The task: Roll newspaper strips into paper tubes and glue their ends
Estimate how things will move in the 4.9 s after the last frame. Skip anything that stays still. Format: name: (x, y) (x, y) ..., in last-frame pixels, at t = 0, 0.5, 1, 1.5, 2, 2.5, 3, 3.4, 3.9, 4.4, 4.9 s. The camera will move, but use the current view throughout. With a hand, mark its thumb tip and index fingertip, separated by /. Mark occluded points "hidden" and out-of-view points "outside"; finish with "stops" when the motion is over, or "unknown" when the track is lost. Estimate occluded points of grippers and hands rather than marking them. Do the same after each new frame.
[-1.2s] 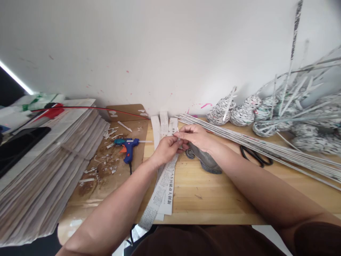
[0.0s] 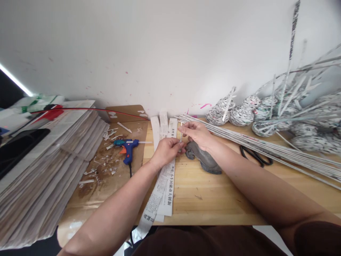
newspaper strip / rolled paper tube: (161, 183) (161, 182) (161, 182) (161, 182) (160, 181) (161, 179) (162, 178) (162, 176) (164, 174) (165, 172) (164, 171)
right hand: (177, 129)/(183, 131) (182, 123)/(179, 126) (176, 134)/(180, 137) (176, 134)/(181, 136) (176, 134)/(180, 137) (177, 131)/(180, 134) (177, 132)/(178, 137) (176, 133)/(181, 136) (180, 127)/(182, 128) (183, 123)/(184, 126) (183, 145)/(188, 135)

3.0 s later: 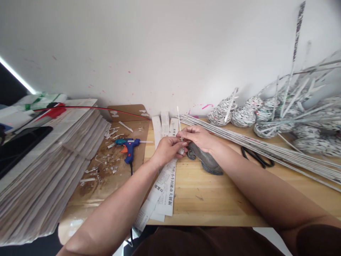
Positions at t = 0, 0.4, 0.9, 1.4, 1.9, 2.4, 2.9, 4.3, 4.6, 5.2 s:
newspaper strip / rolled paper tube: (163, 178) (163, 176) (165, 174) (166, 172) (165, 171) (165, 168) (165, 169) (182, 140) stops
grey cloth: (205, 160) (205, 160) (205, 160) (205, 160) (205, 160) (195, 155) (198, 151) stops
left hand: (188, 143)/(187, 148) (189, 144)/(188, 147) (189, 145)/(189, 150) (190, 149)/(190, 155) (189, 145)/(187, 150) (186, 140)/(185, 144) (190, 144)/(187, 148) stops
right hand: (179, 132)/(179, 137) (178, 133)/(183, 136) (182, 127)/(184, 128) (185, 123)/(186, 126) (185, 145)/(189, 135) (188, 143)/(193, 149) (179, 137)/(177, 140) (180, 135)/(180, 135) (180, 134)/(183, 135) (180, 133)/(187, 133)

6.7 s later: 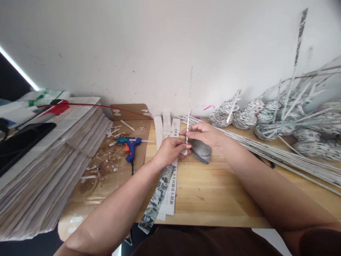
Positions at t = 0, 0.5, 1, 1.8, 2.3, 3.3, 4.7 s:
newspaper strip / rolled paper tube: (187, 137) (189, 137) (185, 131) (195, 134) (204, 141) (204, 135) (209, 123)
left hand: (193, 146)/(190, 151) (196, 148)/(193, 152) (191, 142)/(191, 145) (198, 154)/(195, 158) (202, 164)/(199, 165) (203, 163)/(198, 165) (203, 161)/(201, 163)
right hand: (184, 135)/(183, 137) (186, 134)/(190, 133) (190, 145)/(189, 142) (206, 118)/(198, 111) (206, 130)/(205, 134) (201, 136)/(202, 141) (200, 139)/(197, 140)

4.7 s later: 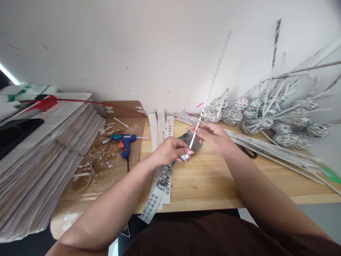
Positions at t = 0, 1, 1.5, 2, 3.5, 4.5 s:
newspaper strip / rolled paper tube: (201, 117) (199, 105) (195, 101) (196, 100) (207, 88) (215, 80)
grey cloth: (192, 142) (192, 142) (191, 143) (197, 147) stops
right hand: (193, 131)/(191, 134) (199, 124)/(192, 130) (187, 134)/(189, 142) (194, 128)/(189, 127) (191, 134)/(187, 136) (191, 138)/(193, 137)

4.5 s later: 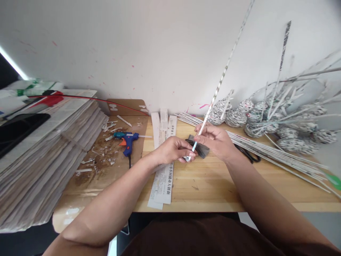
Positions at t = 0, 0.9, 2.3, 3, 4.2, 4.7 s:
newspaper strip / rolled paper tube: (221, 81) (224, 81) (234, 78) (233, 73) (253, 123) (242, 144)
left hand: (197, 155)/(197, 156) (197, 155)/(197, 155) (196, 155)/(197, 154) (195, 154)/(198, 152) (184, 141)/(183, 139) (179, 126)/(177, 126)

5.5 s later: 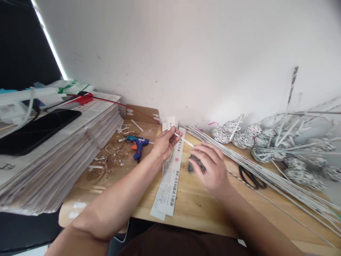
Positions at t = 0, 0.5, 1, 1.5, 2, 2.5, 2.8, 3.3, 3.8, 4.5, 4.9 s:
newspaper strip / rolled paper tube: (237, 177) (219, 185) (220, 198) (209, 194) (230, 206) (208, 222) (196, 215) (191, 221) (185, 222) (174, 223) (174, 223)
left hand: (176, 127)/(176, 129) (174, 126)/(174, 129) (180, 130)/(180, 134) (184, 134)/(184, 137) (186, 137)/(188, 139) (167, 164)/(170, 163) (160, 172)/(164, 169) (150, 176)/(153, 172) (144, 178)/(148, 173) (137, 181)/(140, 177) (137, 182)/(138, 177)
right hand: (192, 161)/(188, 155) (195, 153)/(192, 161) (191, 161)/(191, 166) (189, 155)/(188, 165) (200, 164)/(196, 174) (186, 188)/(184, 206) (180, 193)/(180, 205) (170, 193)/(168, 210) (164, 196)/(167, 213) (156, 197)/(159, 213) (155, 197)/(158, 214)

